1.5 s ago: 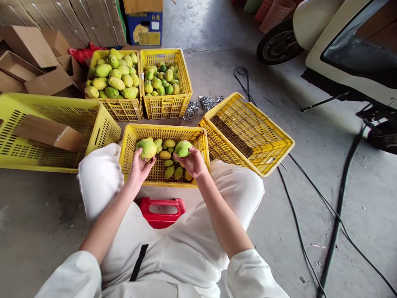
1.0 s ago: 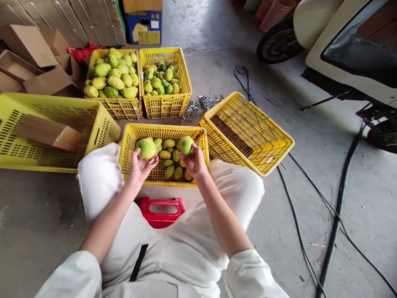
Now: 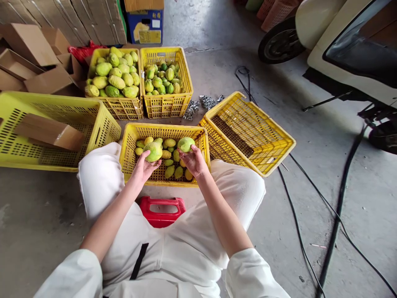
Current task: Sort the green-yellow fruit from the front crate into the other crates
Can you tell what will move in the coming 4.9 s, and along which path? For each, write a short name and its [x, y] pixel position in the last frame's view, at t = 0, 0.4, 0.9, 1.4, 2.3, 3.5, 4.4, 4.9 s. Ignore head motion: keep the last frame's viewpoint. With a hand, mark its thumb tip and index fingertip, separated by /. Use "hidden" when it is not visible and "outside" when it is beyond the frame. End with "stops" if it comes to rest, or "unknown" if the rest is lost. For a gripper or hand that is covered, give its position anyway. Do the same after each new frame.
right hand: [189, 144]/[188, 140] [189, 144]/[187, 142] [188, 144]/[187, 144] [189, 143]/[187, 144] [182, 148]/[183, 146] [183, 149]/[185, 146] [188, 142]/[185, 143] [186, 143]/[185, 140]

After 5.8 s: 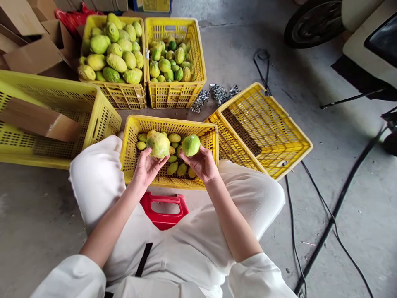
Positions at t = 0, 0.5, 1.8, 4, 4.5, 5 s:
plump yellow-green fruit: [158, 145] [155, 147] [153, 149] hidden [92, 31] [92, 31]
small green fruit: [191, 146] [189, 147] [183, 154] hidden hidden hidden
yellow plastic crate with a few fruits: [169, 152] [169, 152] [169, 152] [169, 152] [169, 152] [168, 166]
right hand: [196, 145]/[193, 141] [194, 146]/[191, 143] [186, 150]/[187, 150] unknown

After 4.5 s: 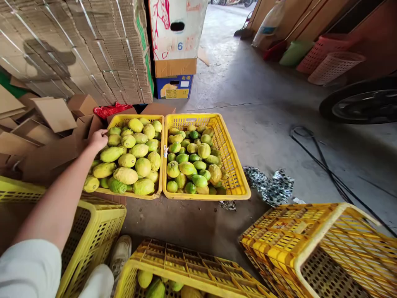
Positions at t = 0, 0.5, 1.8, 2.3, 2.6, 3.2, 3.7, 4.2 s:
large bumpy yellow-green fruit: hidden outside [144, 276] outside outside outside outside outside
yellow plastic crate with a few fruits: [192, 280] outside outside stops
left hand: [106, 136]/[109, 132] outside/[145, 292] outside/[157, 290] outside outside outside outside outside

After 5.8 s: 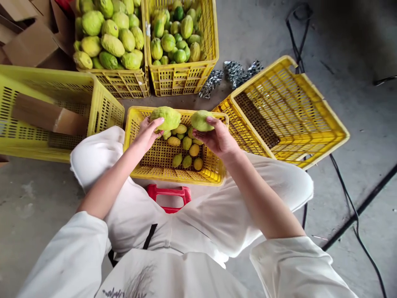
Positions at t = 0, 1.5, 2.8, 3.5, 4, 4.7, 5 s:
left hand: [164, 117]/[156, 117] [167, 120]/[161, 113] [166, 119]/[161, 118] [170, 123]/[163, 117] [169, 121]/[164, 117] [174, 126]/[164, 121] [175, 127]/[166, 121]
right hand: [204, 114]/[202, 117] [200, 120]/[201, 112] [201, 116]/[201, 111] [201, 115]/[198, 108] [198, 118]/[197, 112] [200, 116]/[202, 111] [201, 114]/[201, 112]

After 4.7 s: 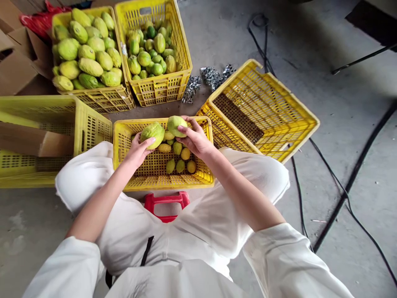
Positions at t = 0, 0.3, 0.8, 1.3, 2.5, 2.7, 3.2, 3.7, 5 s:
pale green oval fruit: [177, 126] [179, 125] [174, 127] [173, 131] [175, 129] [174, 129] [173, 132] [175, 130] [173, 132]
right hand: [176, 126]/[180, 120] [177, 124]/[180, 121] [171, 131]/[177, 124] [172, 130]/[178, 125] [171, 132]/[177, 122] [170, 133]/[173, 123] [170, 130]/[174, 129] stops

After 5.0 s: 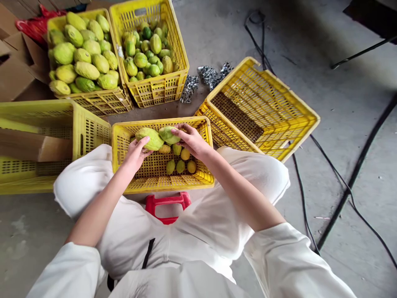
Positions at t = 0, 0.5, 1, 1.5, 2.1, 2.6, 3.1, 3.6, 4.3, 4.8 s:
large bumpy yellow-green fruit: [150, 138] [154, 142] [151, 140] [153, 144] [147, 139] [151, 139] [151, 141] [151, 140] [151, 141] [151, 147]
left hand: [150, 137]/[146, 137] [155, 142]/[151, 138] [151, 137]/[147, 136] [158, 144]/[149, 138] [152, 138]/[144, 136] [156, 141]/[147, 137] [155, 143]/[149, 138] [154, 140]/[147, 137] [156, 141]/[146, 136] [150, 140]/[144, 142]
right hand: [166, 132]/[174, 129] [167, 136]/[176, 125] [165, 139]/[170, 125] [165, 136]/[168, 125] [165, 146]/[168, 131] [165, 143]/[172, 125] [165, 139]/[167, 125] [165, 137]/[169, 125] [163, 140]/[165, 127] [163, 138]/[164, 129]

